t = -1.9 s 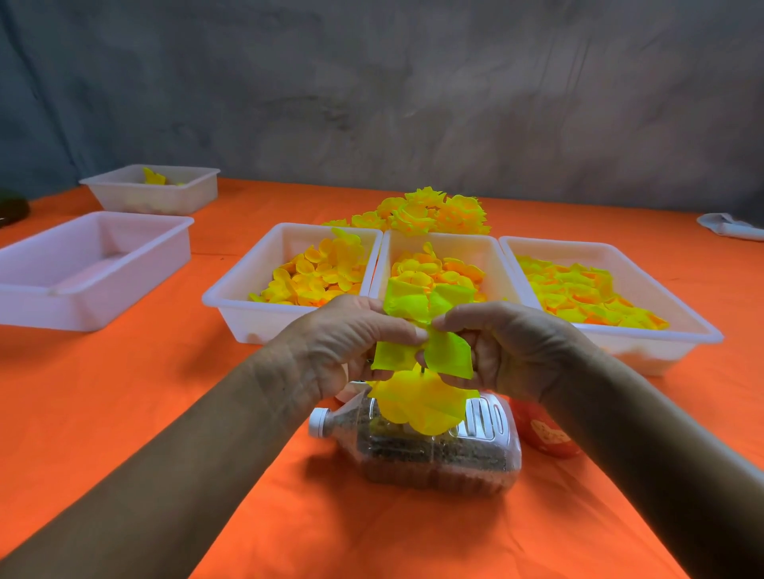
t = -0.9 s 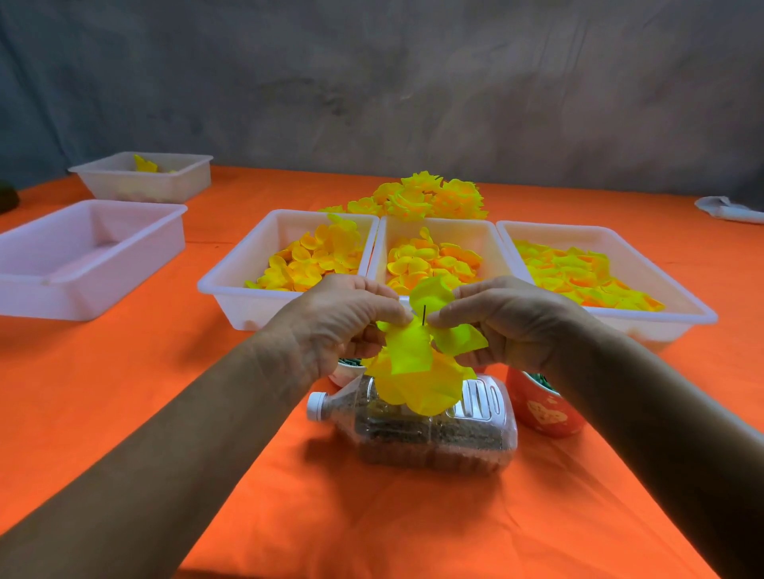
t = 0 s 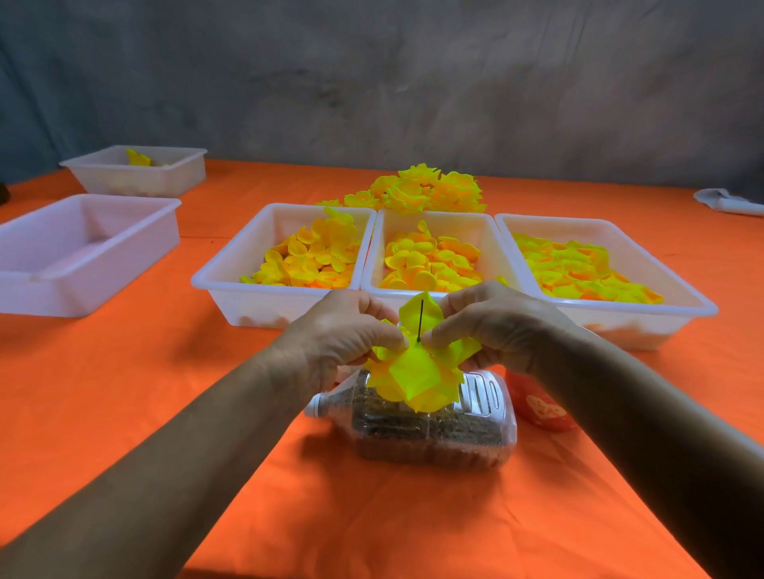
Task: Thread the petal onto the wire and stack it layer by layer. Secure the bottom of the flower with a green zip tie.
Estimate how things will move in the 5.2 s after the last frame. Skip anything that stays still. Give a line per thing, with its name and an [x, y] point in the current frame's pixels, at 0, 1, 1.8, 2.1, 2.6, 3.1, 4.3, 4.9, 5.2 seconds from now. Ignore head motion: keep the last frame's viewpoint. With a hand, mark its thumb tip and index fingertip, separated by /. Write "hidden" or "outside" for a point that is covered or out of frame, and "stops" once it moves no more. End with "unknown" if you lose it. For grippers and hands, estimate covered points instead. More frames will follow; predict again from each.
yellow-green pointed petal layer: [419, 345] [417, 360] stops
green star-shaped plastic calyx: hidden hidden hidden hidden hidden [573, 350] [425, 280] [421, 304] [421, 307]
left hand: [403, 344]/[402, 321] [437, 347]/[425, 339] [434, 351]/[415, 349] [428, 355]/[423, 349] [430, 352]/[421, 351] [426, 351]/[419, 349] [438, 269]/[420, 273] [427, 291]/[416, 294] [412, 300]/[411, 302]
right hand: [417, 347]/[413, 330] [413, 345]/[409, 338] [484, 332]/[478, 318] [562, 376]/[552, 364] [555, 368]/[546, 369] [565, 344]/[574, 339] [439, 281]/[434, 267] [421, 300]/[427, 289] [420, 303]/[423, 295]

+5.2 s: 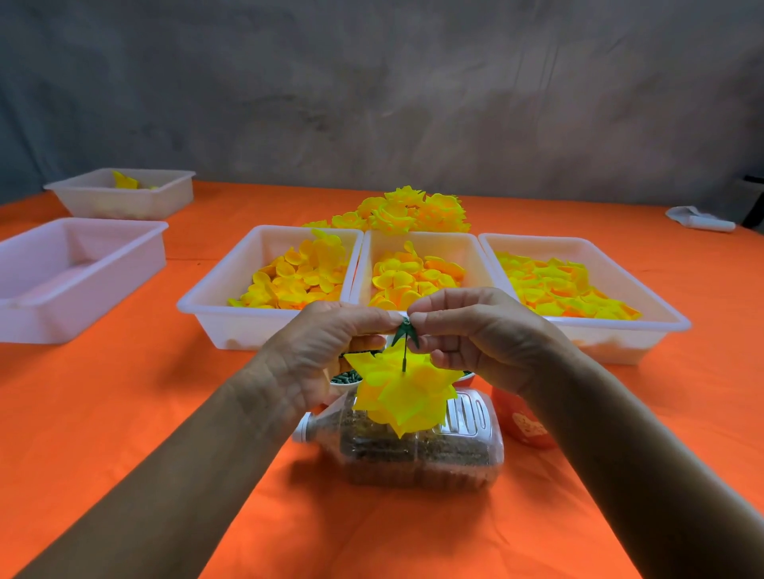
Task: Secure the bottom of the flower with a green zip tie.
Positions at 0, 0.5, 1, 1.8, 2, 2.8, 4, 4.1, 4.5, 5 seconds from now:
green star-shaped plastic calyx: [406, 330] [405, 353] [404, 367] [402, 366] [403, 365] [405, 365] [409, 375] stops
left hand: [398, 322]/[397, 324] [403, 340]/[398, 346] [396, 357]/[394, 361] [396, 360]/[387, 354] [394, 359]/[393, 353] [395, 357]/[390, 360] [415, 363]/[412, 348] [428, 365]/[417, 350] [407, 382]/[405, 352] [404, 376]/[400, 360]
right hand: [405, 326]/[407, 318] [407, 345]/[399, 339] [398, 365]/[395, 357] [400, 369]/[395, 356] [397, 369]/[398, 356] [404, 362]/[401, 354] [389, 367]/[397, 367] [385, 366]/[400, 369] [396, 377]/[404, 374] [404, 376]/[401, 369]

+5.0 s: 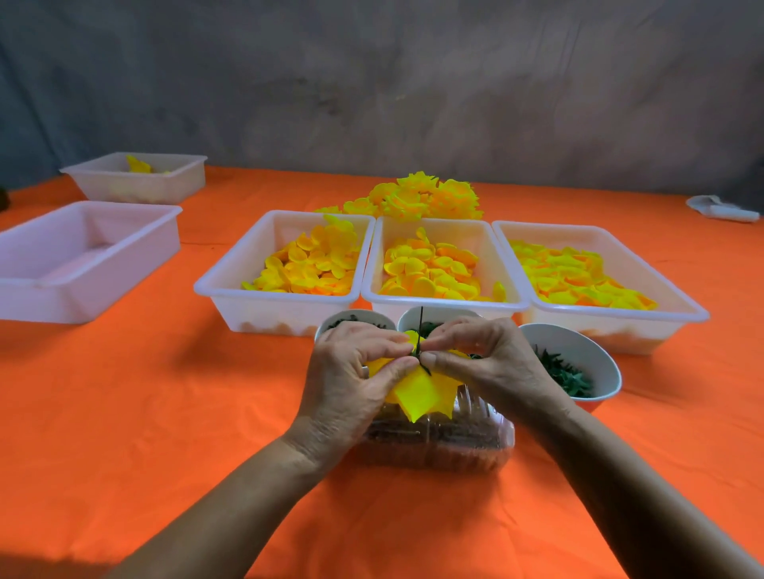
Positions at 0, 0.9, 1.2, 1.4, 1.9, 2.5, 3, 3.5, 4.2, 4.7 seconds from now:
yellow fabric rose: [418, 380] [418, 380] [418, 380] [418, 380] [418, 380] [418, 380] [418, 380] [412, 372] [414, 372] [416, 314]
green star-shaped plastic calyx: [419, 357] [413, 358] [411, 360] [413, 362] [414, 361] [412, 359] hidden hidden [415, 350] [417, 302]
left hand: [418, 360]/[415, 344] [430, 329]/[416, 341] [435, 327]/[422, 331] [438, 329]/[425, 330] [433, 328]/[424, 330] [435, 326]/[424, 330] [439, 327]/[425, 330] [438, 323]/[423, 327] [397, 312]/[397, 324] [370, 278]/[373, 305]
right hand: [418, 359]/[415, 352] [405, 361]/[414, 355] [404, 346]/[418, 355] [406, 350]/[417, 362] [402, 362]/[404, 353] [400, 362]/[407, 348] [409, 343]/[419, 356] [407, 349]/[415, 359] [404, 350]/[411, 349] [410, 287]/[412, 290]

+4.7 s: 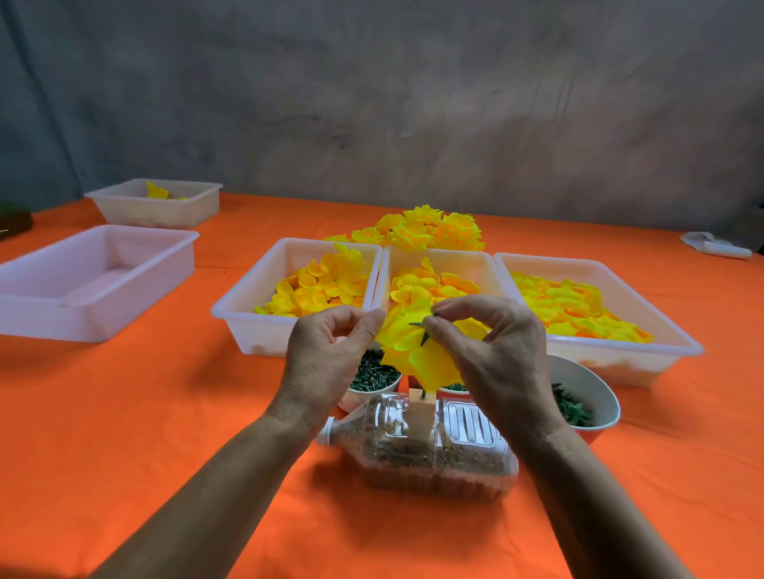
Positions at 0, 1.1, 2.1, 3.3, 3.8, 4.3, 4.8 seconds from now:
yellow fabric rose: [426, 341] [485, 283] [465, 291] [458, 299] [463, 301] [466, 292] [479, 295]
left hand: [385, 308]/[387, 332] [469, 267]/[456, 256] [450, 239]/[459, 224] [436, 282]/[440, 257] [444, 271]/[441, 255] [458, 263]/[438, 285] [449, 265]/[438, 265]
right hand: [421, 317]/[424, 319] [497, 283]/[472, 279] [470, 300]/[456, 283] [460, 316]/[453, 293] [463, 309]/[454, 291] [457, 308]/[457, 299] [474, 319]/[471, 309]

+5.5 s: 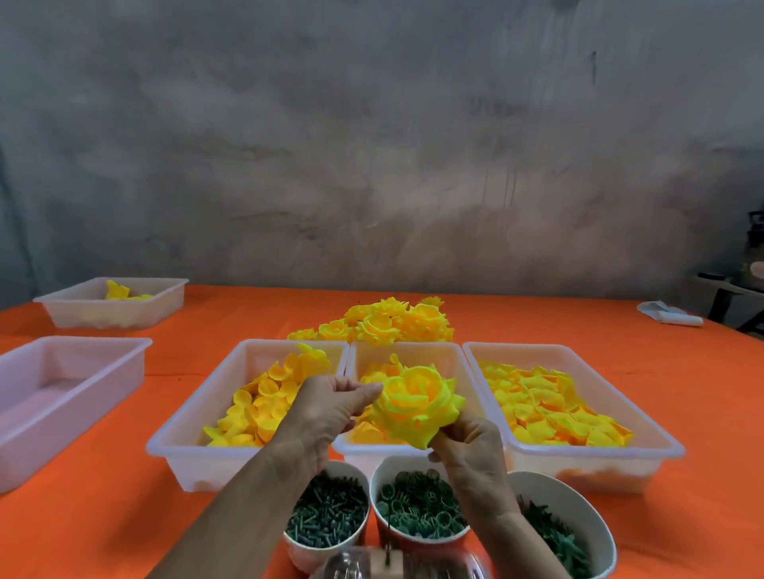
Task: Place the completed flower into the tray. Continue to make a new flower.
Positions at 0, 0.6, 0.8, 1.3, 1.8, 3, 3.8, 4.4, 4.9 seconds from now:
yellow fabric rose: [417, 404] [387, 319] [362, 311] [356, 317] stops
green star-shaped plastic calyx: hidden [385, 328] [362, 315] hidden hidden [350, 321] stops
small yellow rounded petal piece: hidden hidden hidden hidden hidden hidden hidden [313, 357] [326, 365]
left hand: [380, 380]/[372, 396] [346, 388]/[349, 405] [347, 396]/[350, 410] [351, 388]/[349, 406] [335, 386]/[339, 401] [305, 402]/[291, 391] [303, 389]/[298, 374] [297, 359]/[293, 350] [320, 357]/[313, 349]
right hand: [416, 423]/[412, 429] [381, 341]/[381, 340] [356, 332]/[359, 331] [362, 350]/[358, 347] [381, 381]/[375, 383] [335, 362]/[327, 365] [332, 365]/[326, 369] [317, 367]/[327, 354] [330, 356]/[324, 360]

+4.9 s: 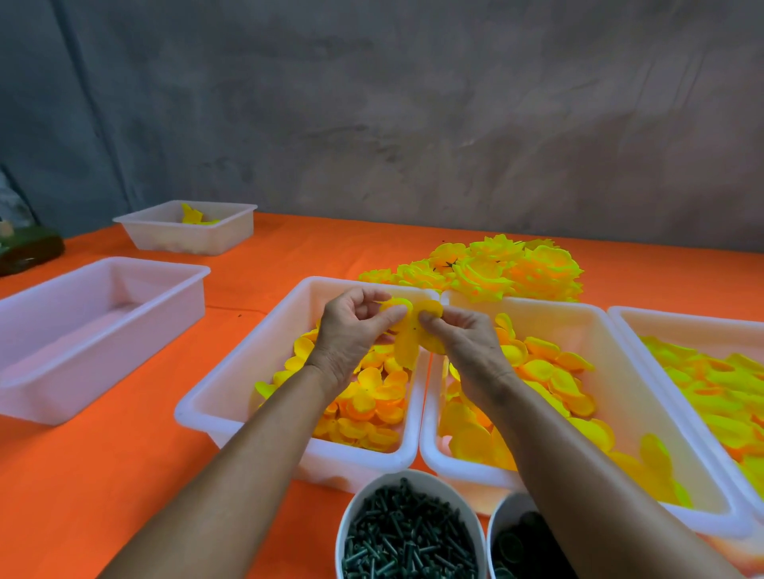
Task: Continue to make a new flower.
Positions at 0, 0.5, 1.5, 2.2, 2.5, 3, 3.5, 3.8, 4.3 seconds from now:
small yellow rounded petal piece: [412, 325] [412, 330] [401, 307] [390, 315] [391, 312] [395, 304] [397, 315] [399, 319] [400, 313]
left hand: [403, 312]/[394, 299] [409, 327]/[409, 321] [407, 321]/[406, 316] [391, 296]/[403, 314] [390, 298]/[390, 310] [393, 305]/[391, 301] [401, 321]/[401, 327] [411, 323]/[397, 296] [409, 323]/[405, 311]
right hand: [418, 313]/[409, 318] [419, 314]/[413, 327] [420, 316]/[413, 321] [409, 310]/[407, 328] [408, 317]/[401, 325] [408, 309]/[409, 325] [410, 319]/[406, 328] [417, 314]/[419, 331] [416, 315]/[409, 317]

